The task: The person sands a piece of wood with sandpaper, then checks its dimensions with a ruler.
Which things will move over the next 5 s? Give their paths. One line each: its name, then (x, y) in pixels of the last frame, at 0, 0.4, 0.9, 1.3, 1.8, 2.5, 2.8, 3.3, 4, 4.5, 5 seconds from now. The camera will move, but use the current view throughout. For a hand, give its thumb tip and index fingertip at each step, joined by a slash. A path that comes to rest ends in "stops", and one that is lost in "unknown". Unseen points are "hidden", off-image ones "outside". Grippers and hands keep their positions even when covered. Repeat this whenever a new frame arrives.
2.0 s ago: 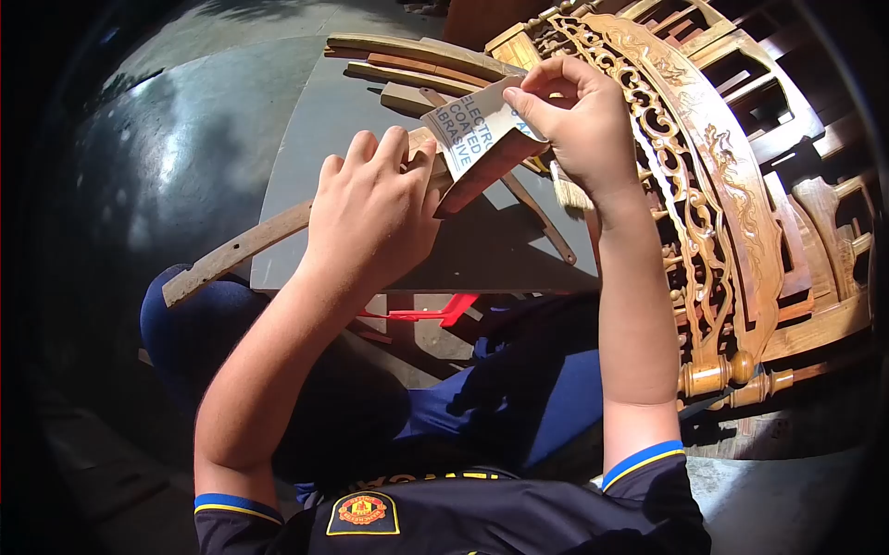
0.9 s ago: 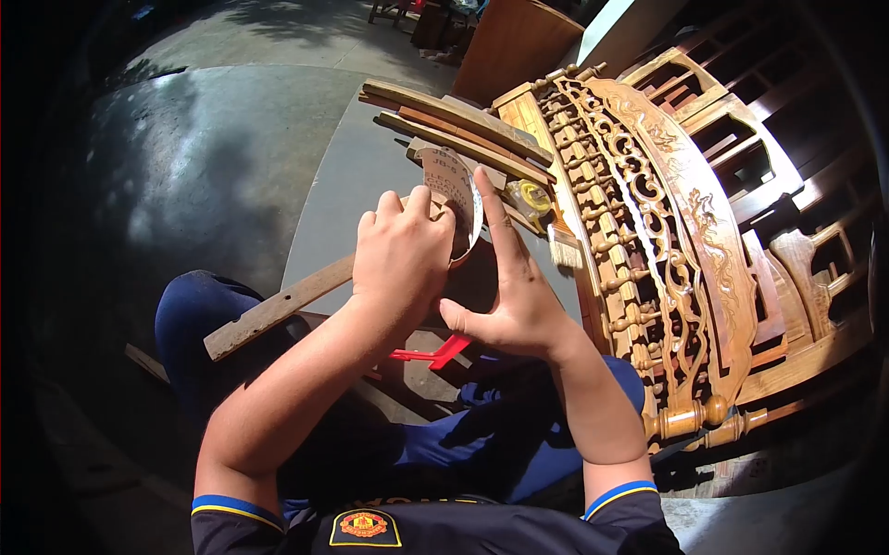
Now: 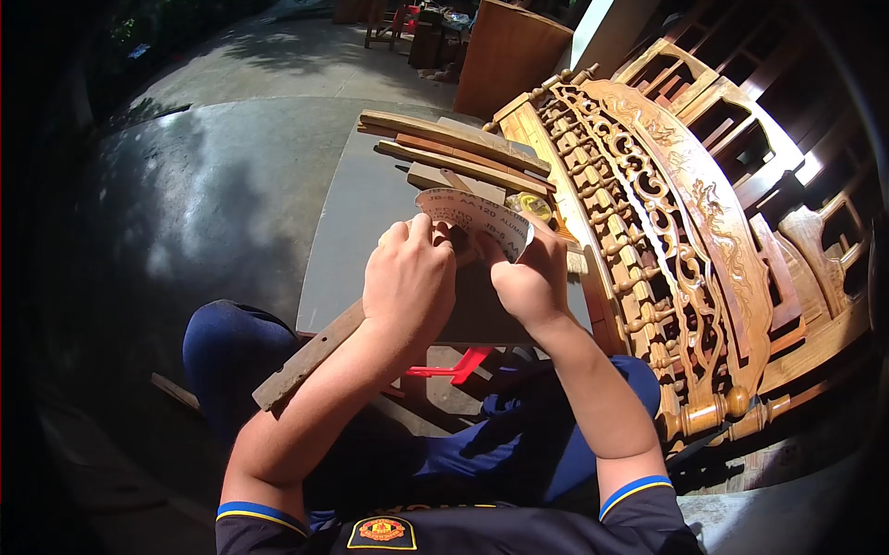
sandpaper sheet: (475, 219) (483, 219) (491, 220) (488, 212) (471, 196) (492, 207) (492, 208) (607, 241) (525, 253) stops
long notched wooden slat with holes: (361, 311) (359, 311) (356, 310) (357, 311) (357, 312) (356, 308) (353, 308) (396, 269) (407, 253) (395, 256) (385, 263)
left hand: (430, 268)/(433, 244) (434, 264)/(443, 233) (435, 263)/(438, 245) (441, 260)/(449, 238) (444, 261)/(452, 245) (442, 259)/(458, 237) (439, 260)/(460, 237) (446, 253)/(460, 234) (439, 263)/(471, 246) (441, 263)/(474, 248) (449, 261)/(476, 246)
right hand: (487, 235)/(488, 221) (493, 232)/(492, 214) (501, 243)/(498, 230) (498, 236)/(496, 222) (486, 224)/(489, 208) (508, 234)/(508, 225) (513, 232)/(513, 212) (614, 261)/(614, 228) (523, 226)/(512, 230) (518, 200)/(509, 228) (567, 184)/(550, 212)

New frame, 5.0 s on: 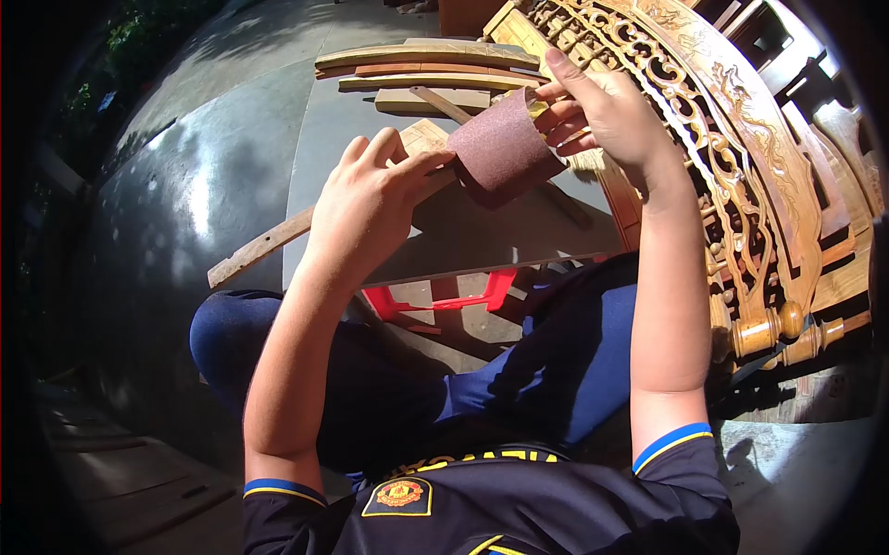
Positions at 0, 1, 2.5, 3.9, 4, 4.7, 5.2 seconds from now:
sandpaper sheet: (503, 147) (469, 115) (483, 114) (482, 120) (477, 117) (477, 119) (501, 144)
long notched wooden slat with holes: (347, 203) (318, 220) (320, 192) (335, 188) stops
left hand: (420, 182)/(448, 157) (417, 155)/(408, 150) (428, 164)/(419, 158) (423, 164)/(420, 153) stops
right hand: (533, 57)/(531, 100) (446, 129)/(461, 119) (454, 122)/(458, 112) (463, 116)/(472, 103) (460, 127)/(465, 117) (458, 131)/(464, 113) (478, 146)/(478, 134)

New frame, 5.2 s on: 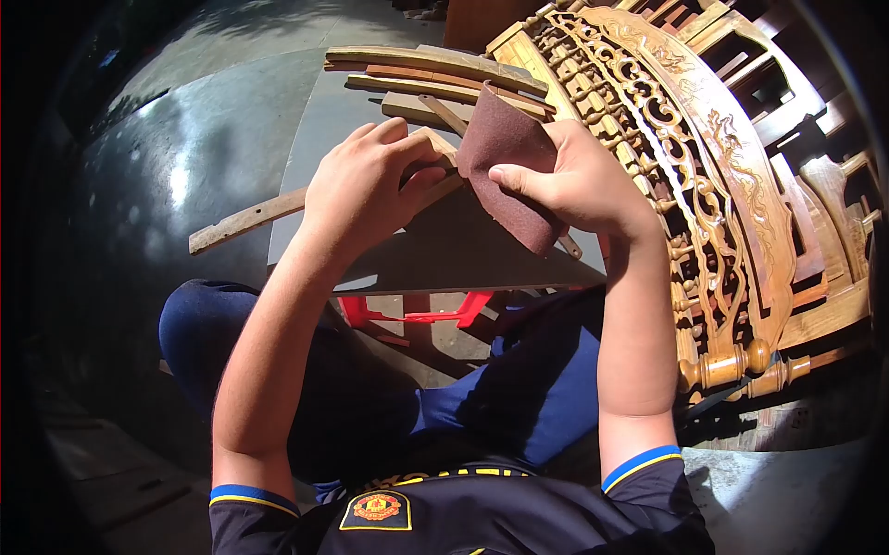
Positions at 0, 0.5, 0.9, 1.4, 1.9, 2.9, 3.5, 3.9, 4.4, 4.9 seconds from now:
sandpaper sheet: (507, 166) (455, 97) (409, 107) stops
long notched wooden slat with holes: (333, 190) (379, 184) (385, 178) (385, 172) (374, 168) (356, 180) stops
rectangular wooden block: (428, 169) (428, 169) (428, 169) (428, 169) (430, 166) (420, 182) (421, 186) stops
left hand: (430, 174)/(427, 159) (442, 187)/(445, 160) (435, 179)/(444, 154) (434, 179)/(424, 174) (434, 187)/(417, 140) (405, 226)/(406, 145) (408, 230)/(408, 144) (398, 232)/(422, 147) (417, 227)/(418, 148) (419, 228)/(416, 147)
right hand: (494, 168)/(491, 155) (537, 64)/(542, 52) (488, 177)/(476, 151) (482, 180)/(459, 164) (472, 190)/(468, 168) (473, 204)/(462, 180) (468, 201)/(464, 179) (465, 209)/(463, 187) (463, 208)/(463, 189) unknown

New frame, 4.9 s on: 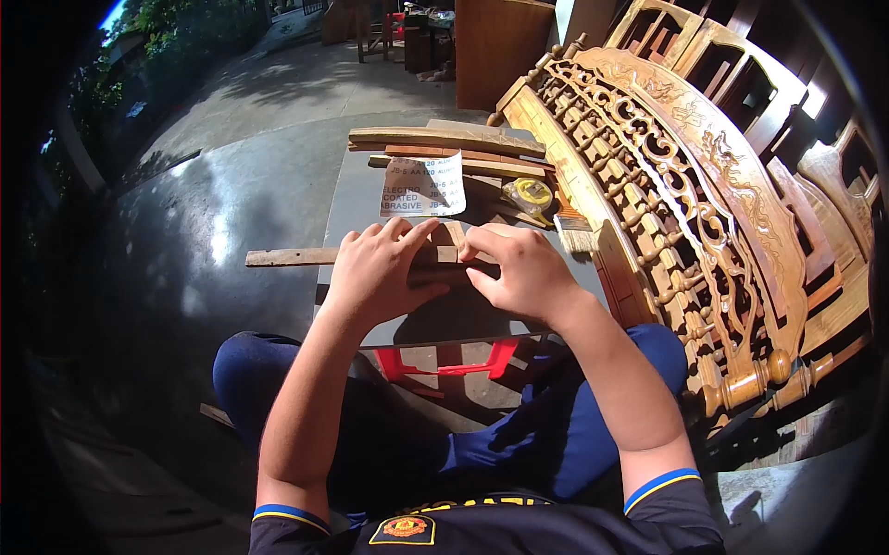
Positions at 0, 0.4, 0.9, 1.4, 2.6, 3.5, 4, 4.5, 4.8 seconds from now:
left hand: (439, 289)/(431, 222) (441, 289)/(430, 222) (439, 288)/(431, 221) (439, 287)/(432, 221) (441, 287)/(427, 223) (443, 281)/(425, 211) (443, 281)/(424, 223) (436, 240)/(422, 203) (435, 243)/(439, 225)

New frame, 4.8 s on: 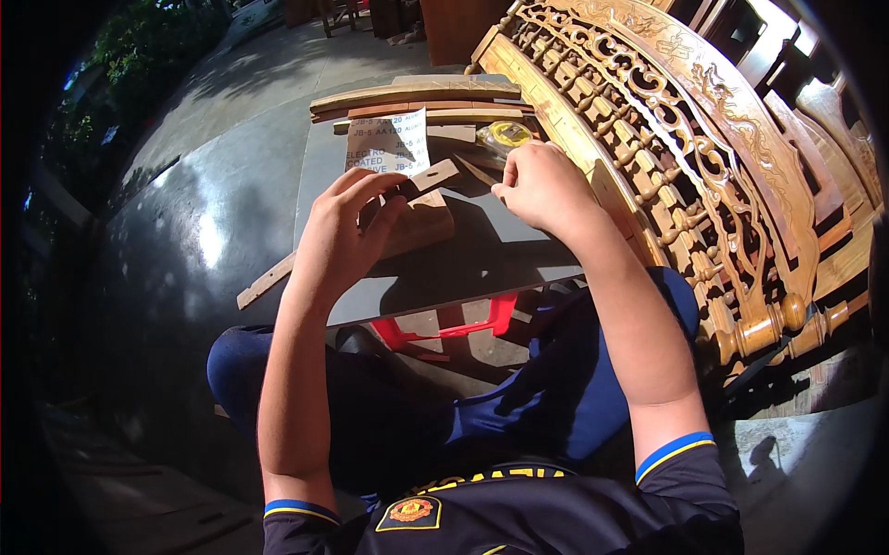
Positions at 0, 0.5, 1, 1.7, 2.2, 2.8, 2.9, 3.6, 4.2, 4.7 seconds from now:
long notched wooden slat with holes: (343, 223) (326, 232) (316, 239) (321, 240) (316, 247) (322, 252) (321, 252) (325, 243) (327, 249) (322, 251)
metal ruler: (511, 197) (496, 178) (472, 226) (451, 244) (425, 252) (423, 228) (427, 238) (428, 214) (426, 214) (440, 250)
left hand: (401, 202)/(404, 181) (395, 206)/(402, 180) (392, 204)/(381, 165) (390, 205)/(383, 191) stops
right hand: (499, 189)/(518, 190) (500, 174)/(491, 152) (513, 245)/(483, 203) (497, 279)/(464, 237) (479, 286)/(448, 236) (469, 269)/(443, 227) (481, 274)/(452, 227) (451, 240)/(429, 210) (459, 238)/(436, 209) (478, 269)/(455, 229)

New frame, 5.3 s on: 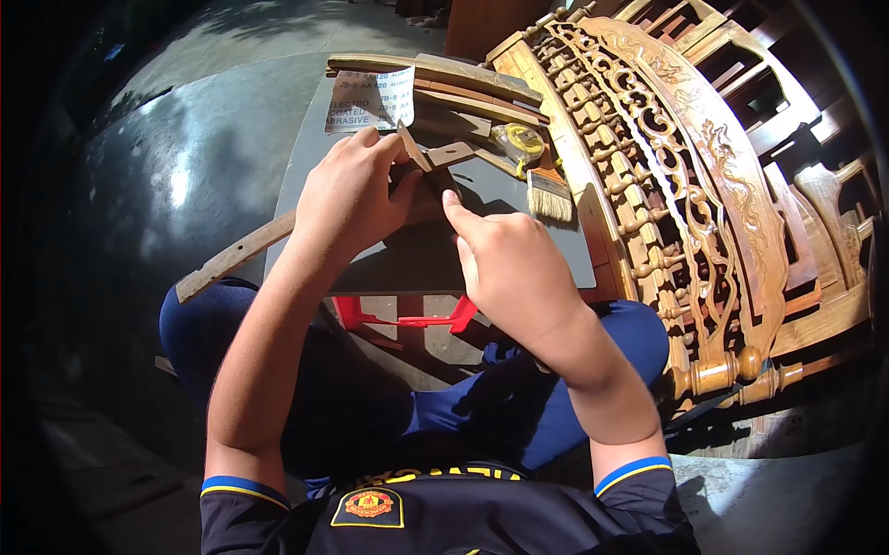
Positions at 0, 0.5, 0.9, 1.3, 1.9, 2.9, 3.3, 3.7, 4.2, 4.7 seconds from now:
long notched wooden slat with holes: (320, 208) (325, 200) (318, 209) (324, 205) (330, 207) (322, 213) (315, 220) (331, 213) (338, 209) (367, 175)
metal ruler: (453, 204) (441, 185) (464, 216) (460, 209) (454, 200) (456, 197) (484, 241) (461, 206) (507, 257) (487, 221)
left hand: (411, 177)/(398, 161) (411, 175)/(397, 166) (412, 180)/(398, 166) (414, 179)/(399, 165) (416, 178)/(404, 165) (418, 184)/(406, 168) (417, 181)/(404, 168) (416, 185)/(411, 170) (414, 178)/(405, 157) (381, 233)/(415, 154)
right hand: (471, 240)/(450, 199) (462, 207)/(442, 171) (475, 248)/(457, 206) (479, 247)/(457, 202) (473, 228)/(454, 194) (464, 215)/(449, 186) (500, 261)/(478, 219) (474, 229)/(460, 200) (547, 306)/(523, 223) (546, 289)/(500, 229)

